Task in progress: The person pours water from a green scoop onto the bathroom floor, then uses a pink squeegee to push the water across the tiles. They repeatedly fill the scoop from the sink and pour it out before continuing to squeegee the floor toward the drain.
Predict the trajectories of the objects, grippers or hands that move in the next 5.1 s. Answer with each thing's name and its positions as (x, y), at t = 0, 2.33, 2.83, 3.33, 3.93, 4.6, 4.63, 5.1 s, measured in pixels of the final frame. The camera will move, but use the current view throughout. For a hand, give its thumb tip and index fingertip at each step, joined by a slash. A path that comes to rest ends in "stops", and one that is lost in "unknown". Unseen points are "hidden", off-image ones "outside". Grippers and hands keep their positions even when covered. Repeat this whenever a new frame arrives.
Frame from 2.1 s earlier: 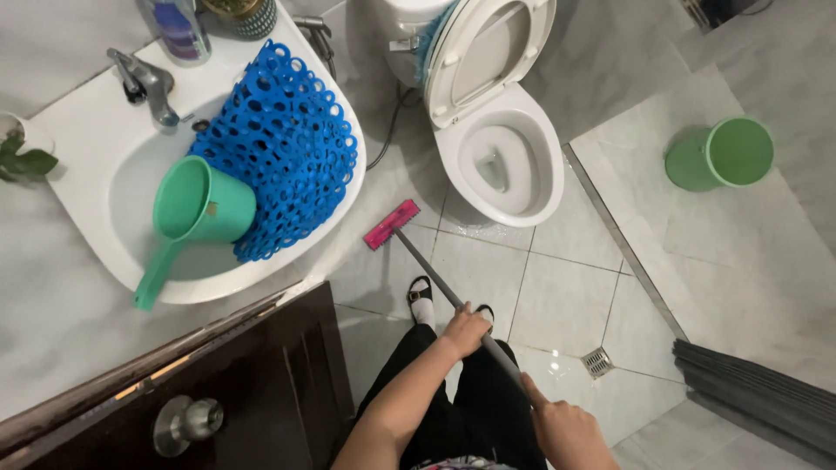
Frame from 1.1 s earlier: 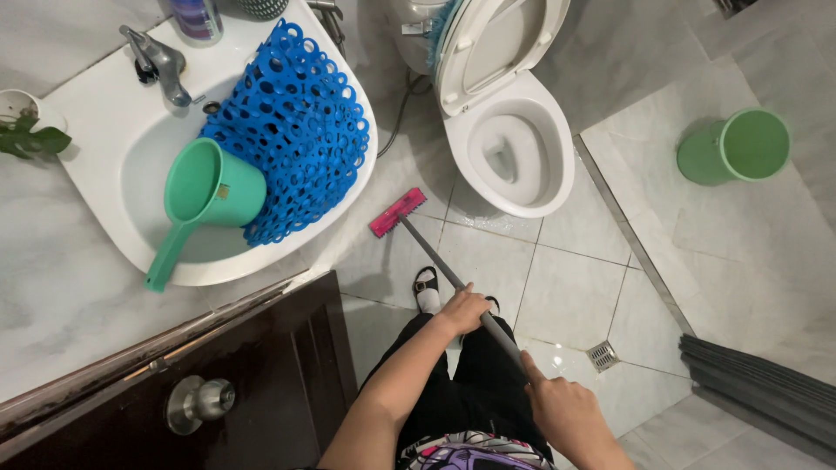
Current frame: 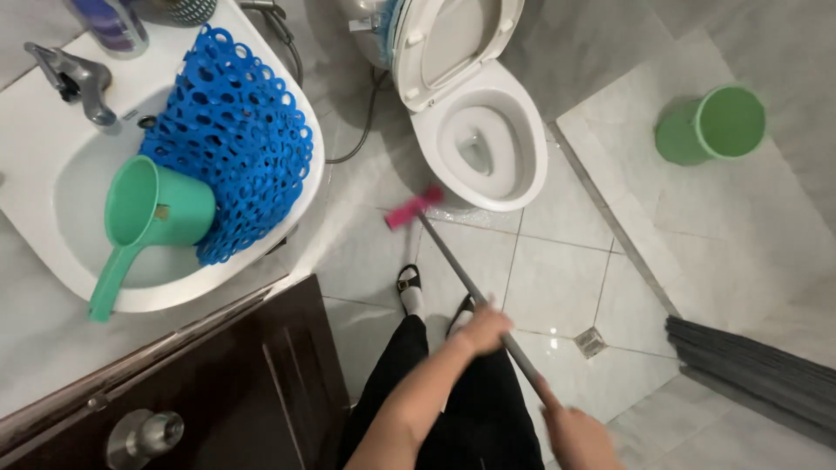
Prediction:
pink floor brush with long grey handle: (466, 281) (538, 310) (513, 280) (502, 280) (482, 266) (473, 260) (472, 257) (440, 255)
left hand: (495, 329)/(498, 329) (592, 367)/(595, 367) (548, 318)/(551, 316) (524, 307)/(528, 299) (507, 285)/(493, 279) (504, 291)/(485, 284) (509, 294)/(489, 287) (479, 284)/(461, 277)

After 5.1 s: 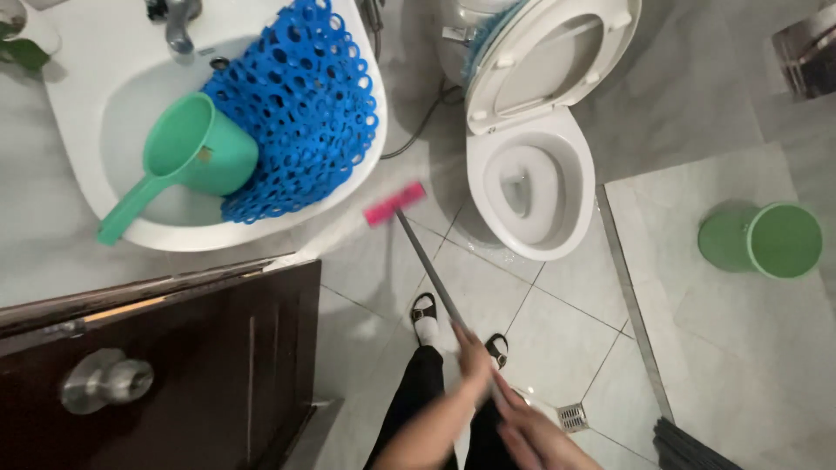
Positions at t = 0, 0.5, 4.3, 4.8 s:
pink floor brush with long grey handle: (441, 290) (405, 278) (492, 354) (489, 383)
left hand: (471, 332)/(455, 318) (432, 306)/(414, 294) (509, 409)/(509, 409) (521, 463)/(524, 463)
right hand: (508, 406)/(494, 380) (458, 365)/(449, 346) outside unknown

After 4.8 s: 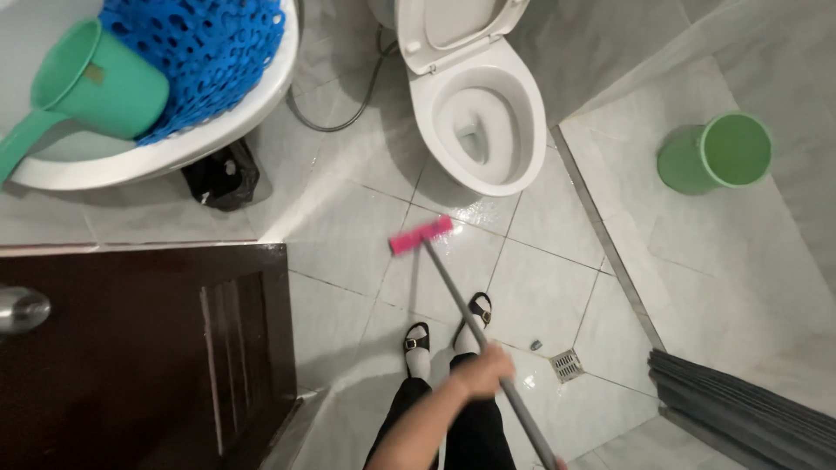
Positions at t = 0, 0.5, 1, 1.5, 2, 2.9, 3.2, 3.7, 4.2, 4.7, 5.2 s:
pink floor brush with long grey handle: (466, 313) (451, 285) (449, 283) (451, 281) (446, 261) (442, 278) (433, 255) (446, 276) (450, 292) (454, 253) (469, 286)
left hand: (506, 379)/(509, 378) (474, 327)/(479, 316) (471, 327)/(478, 308) (471, 318)/(477, 305) (466, 300)/(471, 291) (474, 314)/(480, 319) (463, 287)/(452, 275) (479, 321)/(484, 320) (483, 337)/(486, 332) (483, 294)/(472, 281) (501, 324)/(504, 319)

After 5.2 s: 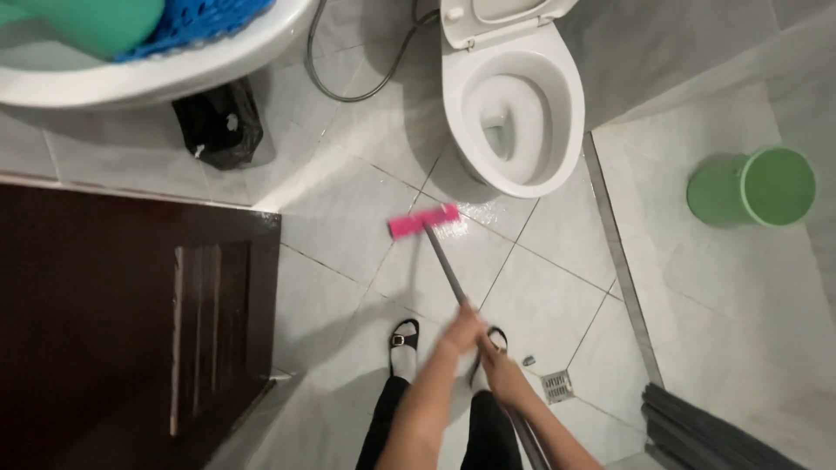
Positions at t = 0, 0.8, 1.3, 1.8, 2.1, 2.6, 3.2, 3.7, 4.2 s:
pink floor brush with long grey handle: (456, 287) (453, 277) (461, 288) (489, 313) (430, 309) (456, 293) (500, 248) (519, 258) (498, 295)
left hand: (482, 330)/(485, 326) (490, 312)/(494, 310) (508, 299)/(486, 287) (560, 330)/(563, 327) (480, 306)/(474, 300) (521, 293)/(523, 289) (575, 227)/(574, 221) (560, 227)/(552, 227) (543, 262)/(536, 257)
right hand: (488, 362)/(485, 337) (510, 338)/(495, 316) (533, 340)/(510, 313) (582, 345)/(559, 329) (501, 331)/(478, 317) (531, 307)/(510, 294) (597, 241)/(569, 237) (594, 238)/(565, 241) (577, 286)/(550, 287)

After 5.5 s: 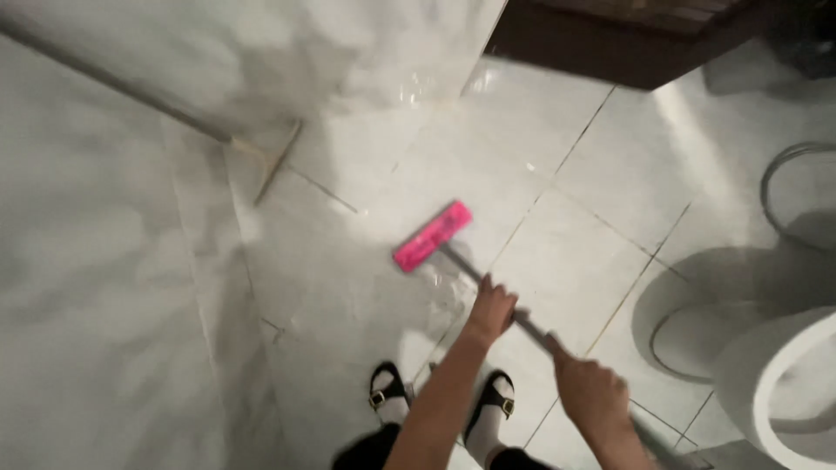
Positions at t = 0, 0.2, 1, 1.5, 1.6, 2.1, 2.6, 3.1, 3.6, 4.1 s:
pink floor brush with long grey handle: (472, 272) (458, 234) (366, 204) (406, 237) (369, 213) (384, 284) (375, 281) (379, 336) outside outside
left hand: (518, 312)/(514, 308) (509, 270)/(502, 272) (417, 236)/(416, 234) (446, 262)/(444, 268) (415, 231)/(413, 236) (428, 324)/(428, 305) (408, 309)/(411, 303) (432, 369)/(436, 333) outside outside
right hand: (560, 363)/(562, 334) (547, 331)/(548, 296) (443, 271)/(444, 252) (468, 309)/(469, 284) (431, 278)/(429, 254) (443, 344)/(442, 312) (424, 339)/(426, 309) outside outside unknown

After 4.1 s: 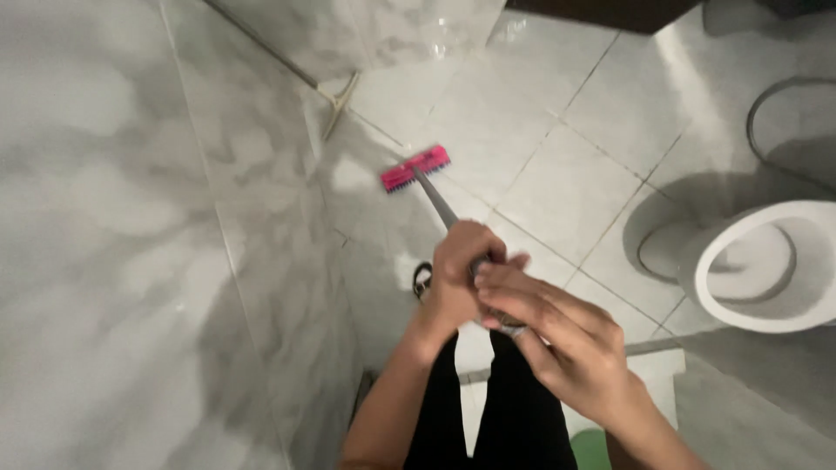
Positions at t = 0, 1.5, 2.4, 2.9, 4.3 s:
pink floor brush with long grey handle: (444, 213) (406, 187) (479, 166) (469, 169) (412, 274)
small grey handle cap: (448, 207) (448, 207) (428, 230) (422, 237) (449, 287)
left hand: (520, 255)/(494, 266) (425, 166)/(419, 184) (467, 154)/(461, 173) (456, 158)/(449, 176) (466, 270)/(466, 267)
right hand: (507, 327)/(490, 297) (450, 247)/(456, 234) (421, 249)/(425, 238) (421, 239)/(426, 231) (448, 302)/(441, 289)

